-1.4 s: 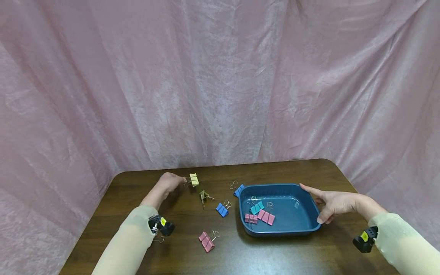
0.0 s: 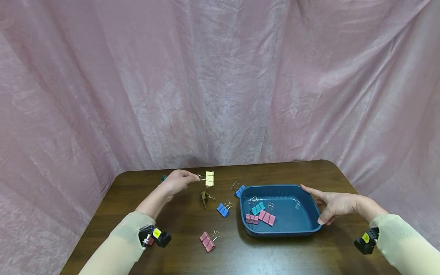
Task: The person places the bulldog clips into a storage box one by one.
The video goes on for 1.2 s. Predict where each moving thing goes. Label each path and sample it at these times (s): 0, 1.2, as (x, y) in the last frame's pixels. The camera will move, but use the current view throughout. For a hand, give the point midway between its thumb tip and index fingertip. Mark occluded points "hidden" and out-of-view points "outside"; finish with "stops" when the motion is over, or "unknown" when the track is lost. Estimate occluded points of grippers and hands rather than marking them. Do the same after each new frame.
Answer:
pale yellow bulldog clip: (210, 179) (235, 185)
left hand: (196, 178) (221, 182)

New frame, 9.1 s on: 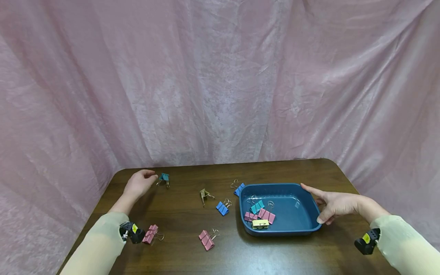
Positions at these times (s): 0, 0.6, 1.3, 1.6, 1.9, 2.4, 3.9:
teal bulldog clip: (164, 178) (164, 178) (165, 177) (165, 177) (164, 177) (163, 177) (175, 169)
left hand: (155, 173) (156, 177) (161, 179) (161, 179) (160, 180) (158, 177) (168, 170)

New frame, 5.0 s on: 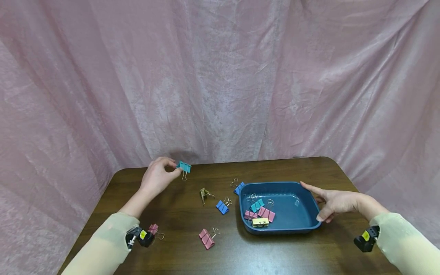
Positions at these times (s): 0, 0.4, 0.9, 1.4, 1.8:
teal bulldog clip: (184, 167) (193, 169) (205, 170) (216, 173) (223, 176)
left hand: (178, 168) (187, 170) (198, 172) (208, 174) (215, 175)

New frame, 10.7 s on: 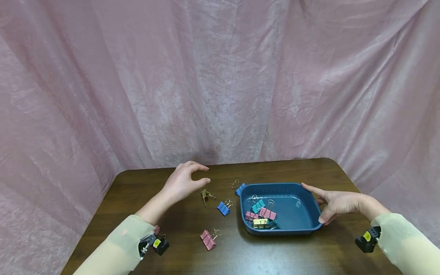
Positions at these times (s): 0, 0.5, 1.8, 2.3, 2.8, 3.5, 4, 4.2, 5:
left hand: (208, 175) (205, 177) (203, 191) stops

